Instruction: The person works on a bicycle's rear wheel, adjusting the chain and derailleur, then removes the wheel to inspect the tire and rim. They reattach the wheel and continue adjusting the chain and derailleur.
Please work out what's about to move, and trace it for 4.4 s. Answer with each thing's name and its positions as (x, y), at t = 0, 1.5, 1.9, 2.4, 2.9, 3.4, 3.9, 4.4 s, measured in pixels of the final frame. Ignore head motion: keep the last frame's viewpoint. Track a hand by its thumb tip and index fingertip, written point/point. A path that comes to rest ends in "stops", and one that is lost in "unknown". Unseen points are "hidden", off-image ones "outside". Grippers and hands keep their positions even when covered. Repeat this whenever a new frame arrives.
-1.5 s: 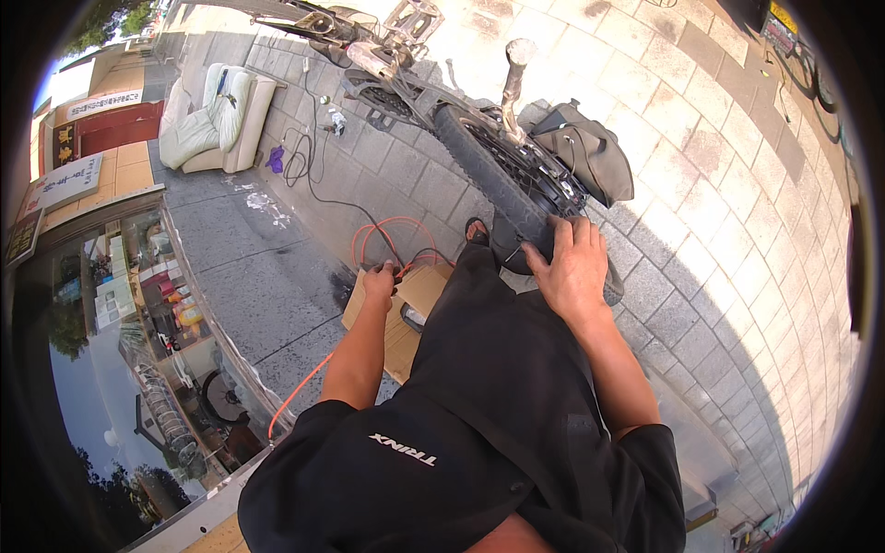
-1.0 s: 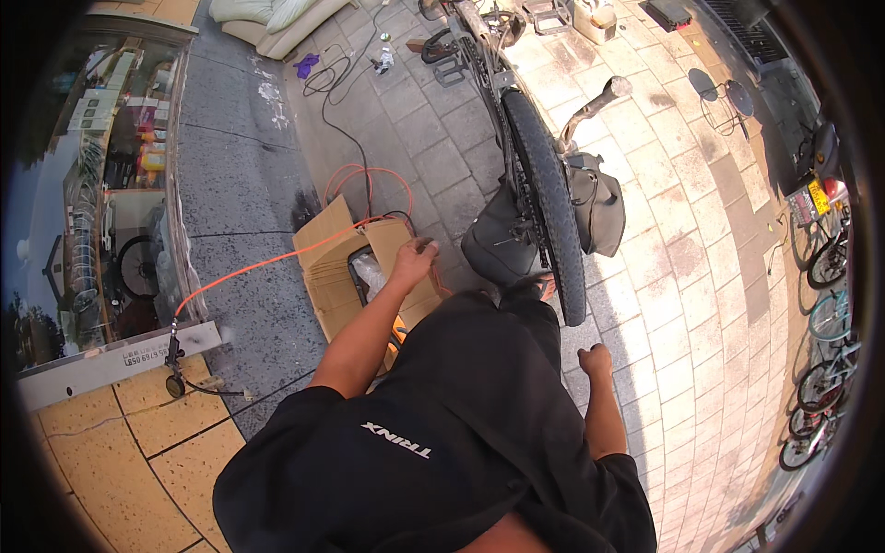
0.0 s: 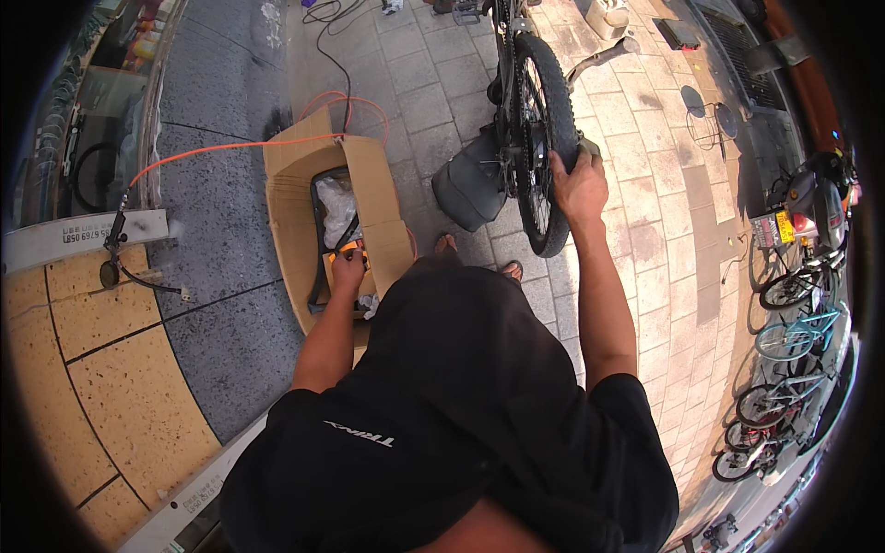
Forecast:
left hand: (362, 246)/(361, 249) (381, 267)/(383, 270) (420, 246)/(416, 246) (507, 289)/(494, 294) (595, 216)/(586, 215) (654, 109)/(640, 108) (640, 116)/(639, 122) outside
right hand: (559, 157)/(587, 153) (562, 229)/(583, 221) (587, 295)/(592, 295) (661, 316)/(659, 317) (694, 323)/(690, 328) (724, 246)/(721, 252) (747, 112)/(746, 117) (730, 88)/(733, 93)

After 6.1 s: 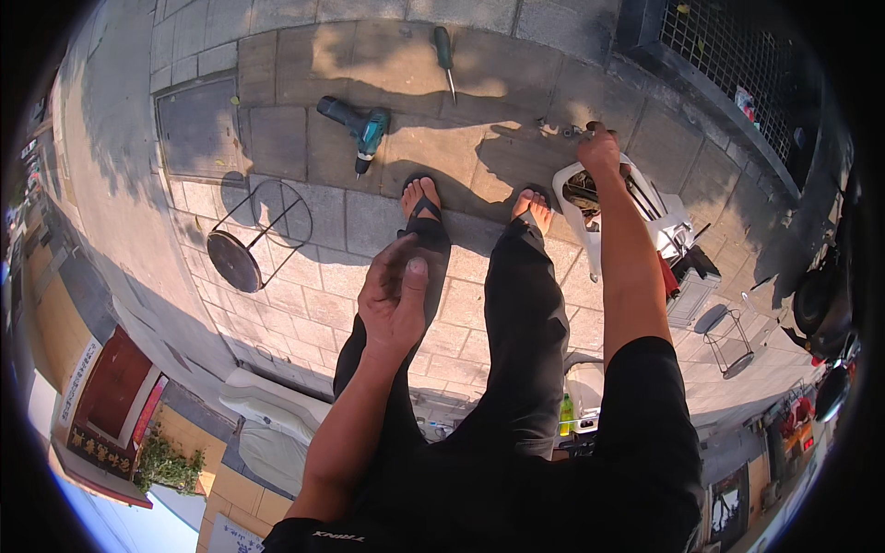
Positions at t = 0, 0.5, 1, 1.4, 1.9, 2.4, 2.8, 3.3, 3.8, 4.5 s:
left hand: (415, 262)/(407, 239) (425, 217)/(423, 198) (445, 220)/(442, 201) (452, 215)/(451, 199) (455, 215)/(455, 199) (402, 332)/(446, 335) (553, 471)/(584, 479) (638, 504)/(622, 504) (643, 496)/(634, 495) (671, 492)/(661, 490)
right hand: (580, 142)/(588, 128) (570, 145)/(574, 128) (570, 128)/(569, 123) (572, 55)/(550, 65) (537, 123)/(551, 128) (385, 402)/(394, 379) (484, 540)/(510, 544) (595, 528)/(605, 524) (625, 518)/(627, 515) (667, 507)/(667, 505)

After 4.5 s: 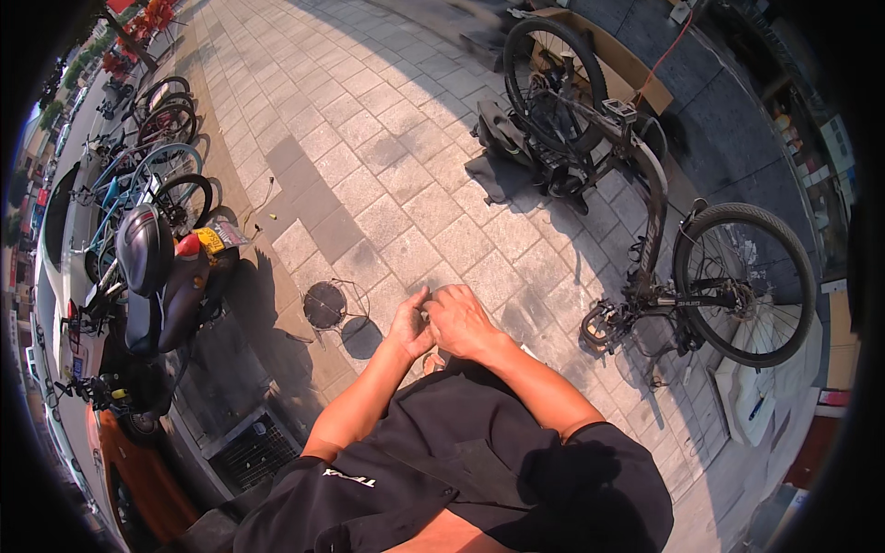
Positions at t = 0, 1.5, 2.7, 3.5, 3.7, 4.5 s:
left hand: (424, 287)/(445, 292) (443, 50)/(437, 55) (590, 27)/(584, 34) stops
right hand: (434, 319)/(433, 312) (444, 54)/(446, 59) (525, 106)/(527, 114) (521, 108)/(527, 110) (525, 104)/(526, 106) (529, 104)/(525, 109)

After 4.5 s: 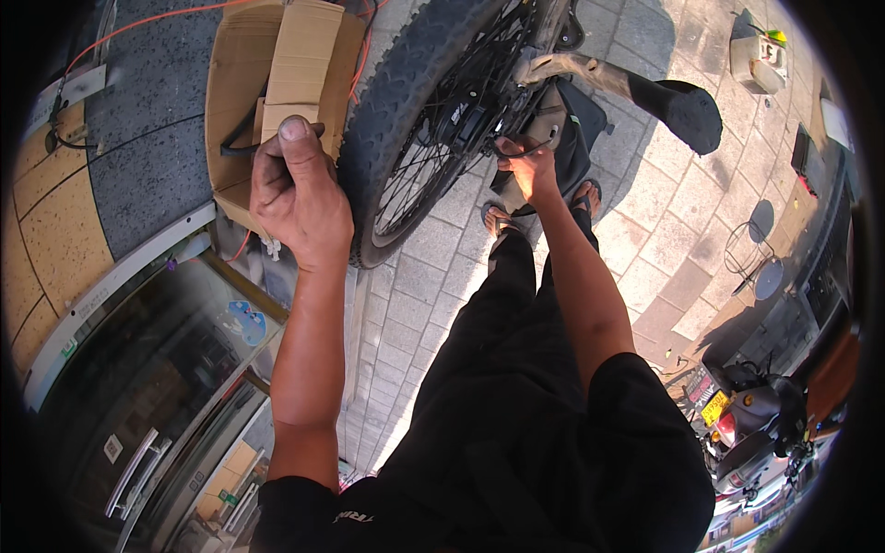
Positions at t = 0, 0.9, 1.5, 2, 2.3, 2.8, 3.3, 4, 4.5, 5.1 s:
silver axle nut: hidden hidden (496, 250) (536, 227) (530, 250) (543, 263) (544, 260) (533, 266) (404, 294) (325, 239)
silver axle nut: hidden (386, 237) (469, 276) (470, 242) hidden hidden hidden (473, 268) (354, 281) (288, 222)
dark metal washer: hidden hidden (482, 265) (502, 240) (508, 250) (519, 265) (517, 263) (510, 262) hidden hidden
left hand: (290, 122)/(313, 139) (349, 197)/(389, 188) (426, 219)/(495, 212) (441, 193)/(505, 202) (481, 237)/(506, 213) (490, 275)/(529, 225) (478, 274)/(527, 223) (451, 210)/(522, 225) (319, 230)/(394, 217) (269, 176)/(311, 173)
right hand: (500, 142)/(501, 144) (526, 225)/(530, 215) (523, 270)/(527, 233) (534, 248)/(536, 220) (530, 264)/(528, 242) (545, 275)/(538, 252) (543, 274)/(542, 247) (526, 276)/(535, 252) (404, 296)/(387, 268) (321, 253)/(319, 226)

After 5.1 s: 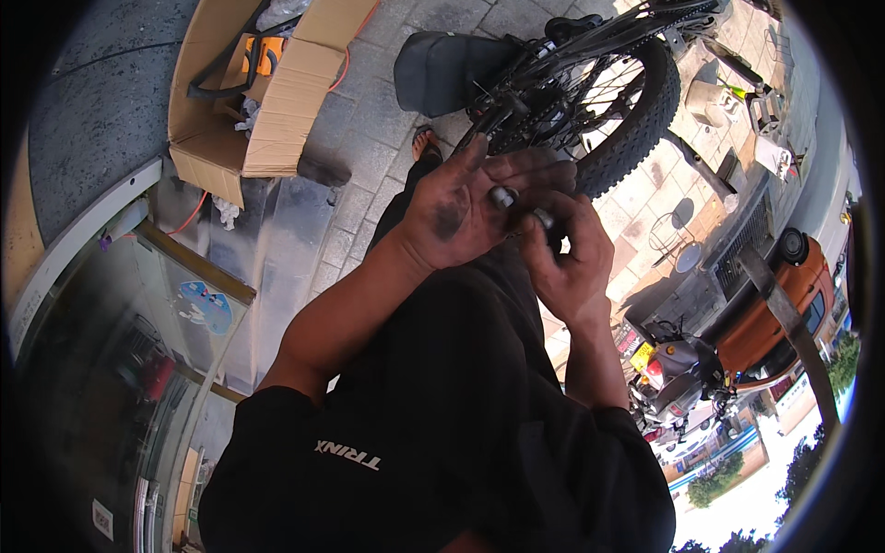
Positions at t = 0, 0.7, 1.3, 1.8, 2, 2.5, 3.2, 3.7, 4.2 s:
silver axle nut: (543, 218) (597, 296) (571, 209) (537, 142) (534, 141) (534, 140) (537, 153) (545, 145) (549, 146)
silver axle nut: (502, 196) (572, 254) hidden hidden hidden hidden hidden hidden hidden
left hand: (477, 140)/(551, 160) (567, 198)/(617, 211) (599, 198)/(628, 191) (611, 142)/(631, 151) (615, 141)/(635, 150) (617, 141)/(635, 147) (620, 138)/(635, 148) (626, 144)/(638, 151) (629, 143)/(640, 153)
right hand: (528, 230)/(537, 206) (583, 274)/(600, 257) (578, 211)/(567, 208) (541, 142)/(534, 139) (538, 139)/(531, 138) (541, 140)/(531, 139) (541, 151)/(534, 145) (541, 146)/(544, 138) (551, 148)/(552, 138)

